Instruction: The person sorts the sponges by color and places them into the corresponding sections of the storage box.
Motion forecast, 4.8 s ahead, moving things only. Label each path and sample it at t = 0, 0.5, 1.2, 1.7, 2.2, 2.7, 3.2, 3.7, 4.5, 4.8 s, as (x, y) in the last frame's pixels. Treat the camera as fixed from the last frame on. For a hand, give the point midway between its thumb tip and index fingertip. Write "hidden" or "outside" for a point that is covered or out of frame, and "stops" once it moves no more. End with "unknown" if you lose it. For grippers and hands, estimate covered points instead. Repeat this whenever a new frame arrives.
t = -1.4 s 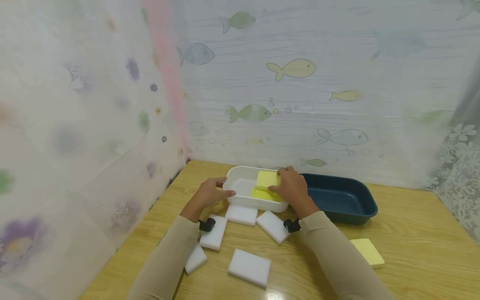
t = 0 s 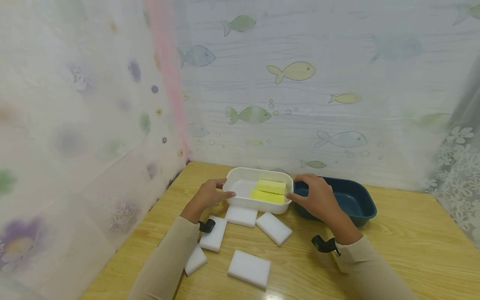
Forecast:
yellow sponge: (364, 251) (364, 251) (364, 251) (364, 251) (364, 251) (362, 248) (356, 248) (350, 243) (330, 223) (322, 216)
right hand: (289, 188) (307, 199) (331, 231) (350, 240) (358, 245) (361, 252) (356, 248) (348, 241) (328, 224) (320, 217)

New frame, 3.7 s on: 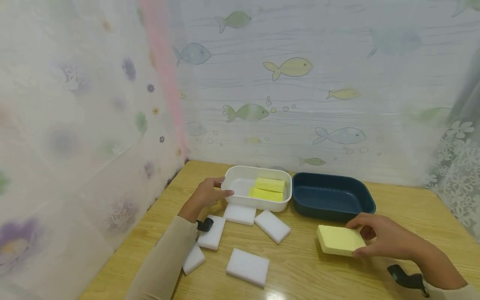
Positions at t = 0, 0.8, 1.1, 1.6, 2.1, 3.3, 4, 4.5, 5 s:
yellow sponge: (341, 240) (321, 221) (314, 213) (302, 202) (290, 195) (271, 185) (249, 176) (242, 178) (241, 184)
right hand: (346, 238) (326, 221) (318, 214) (306, 204) (294, 196) (275, 186) (252, 182) (240, 183) (246, 180)

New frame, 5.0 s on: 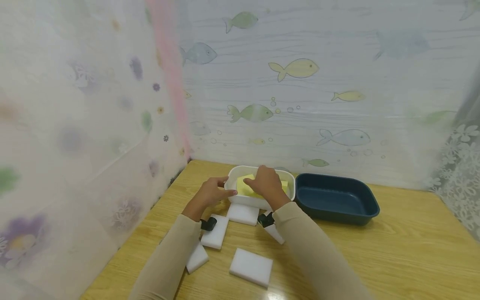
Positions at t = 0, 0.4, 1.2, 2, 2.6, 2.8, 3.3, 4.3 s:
left hand: (230, 184) (230, 184) (232, 184) (230, 181) (218, 190) (205, 209) (185, 238) (185, 238)
right hand: (249, 181) (261, 178) (307, 182) (356, 196) stops

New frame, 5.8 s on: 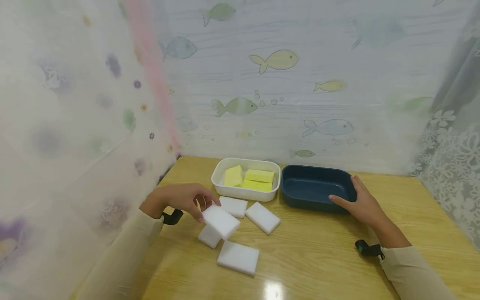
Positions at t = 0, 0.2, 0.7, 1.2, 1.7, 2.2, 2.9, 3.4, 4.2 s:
white sponge: (221, 221) (232, 212) (258, 193) (278, 174) (294, 175) (303, 176) (307, 184) (303, 185) (302, 188)
left hand: (210, 214) (220, 208) (245, 190) (265, 176) (281, 175) (289, 178) (293, 185) (289, 185) (287, 178)

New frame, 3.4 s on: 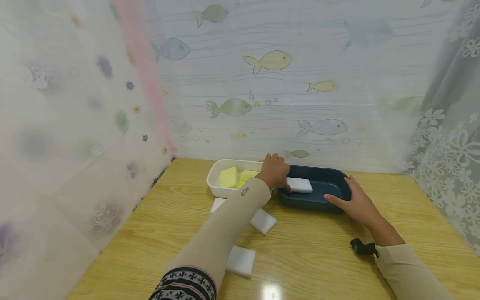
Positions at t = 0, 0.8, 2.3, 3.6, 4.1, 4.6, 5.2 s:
white sponge: (263, 221) (263, 221) (263, 221) (266, 222) (268, 222) (274, 219) (283, 205)
left hand: (285, 185) (283, 179) (255, 214) (255, 222) (257, 222) (262, 218) (270, 206)

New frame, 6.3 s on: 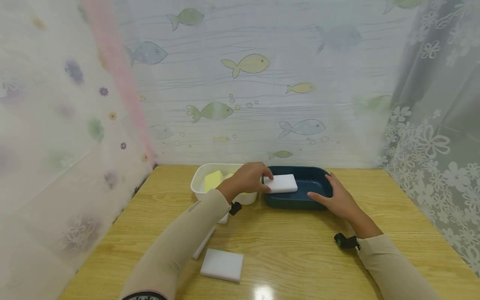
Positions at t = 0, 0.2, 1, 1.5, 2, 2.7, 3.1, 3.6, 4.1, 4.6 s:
left hand: (269, 187) (271, 183) (275, 180) (273, 182) (273, 182) (267, 180) (251, 182) (225, 189) (208, 200) (204, 207)

